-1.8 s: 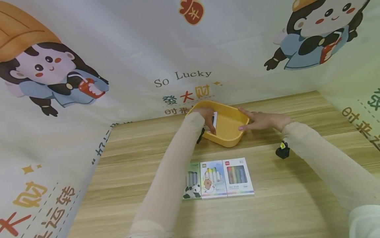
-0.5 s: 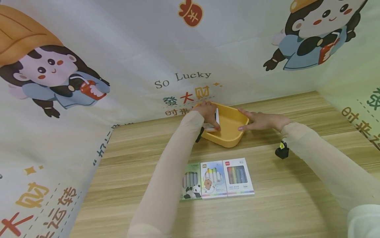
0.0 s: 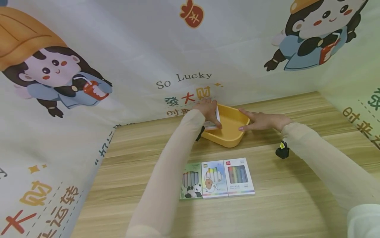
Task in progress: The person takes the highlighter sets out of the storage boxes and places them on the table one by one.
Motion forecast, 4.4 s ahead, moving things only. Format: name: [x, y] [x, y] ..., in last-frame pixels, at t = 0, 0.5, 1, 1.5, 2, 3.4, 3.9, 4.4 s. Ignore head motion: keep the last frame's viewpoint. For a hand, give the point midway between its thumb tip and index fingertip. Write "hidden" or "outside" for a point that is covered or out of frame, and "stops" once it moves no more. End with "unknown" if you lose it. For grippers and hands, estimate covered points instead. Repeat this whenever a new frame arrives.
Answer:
white highlighter set box: [211, 118] [209, 117] [207, 117] [202, 118] [196, 120] [183, 129] [179, 133] [176, 138]
left hand: [212, 115] [212, 113] [208, 113] [205, 113] [199, 115] [186, 126] [184, 128] [182, 133]

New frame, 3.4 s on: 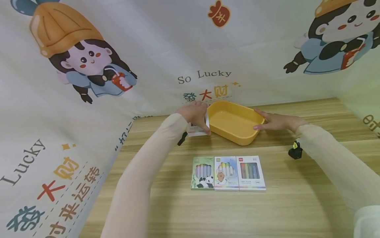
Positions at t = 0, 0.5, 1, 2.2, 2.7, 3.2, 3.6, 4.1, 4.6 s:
white highlighter set box: [199, 124] [195, 128] [192, 132] [184, 144] [182, 150] [181, 158] [181, 163] [180, 167] [181, 171]
left hand: [203, 121] [200, 123] [198, 127] [189, 140] [188, 145] [187, 153] [187, 158] [187, 163] [187, 166]

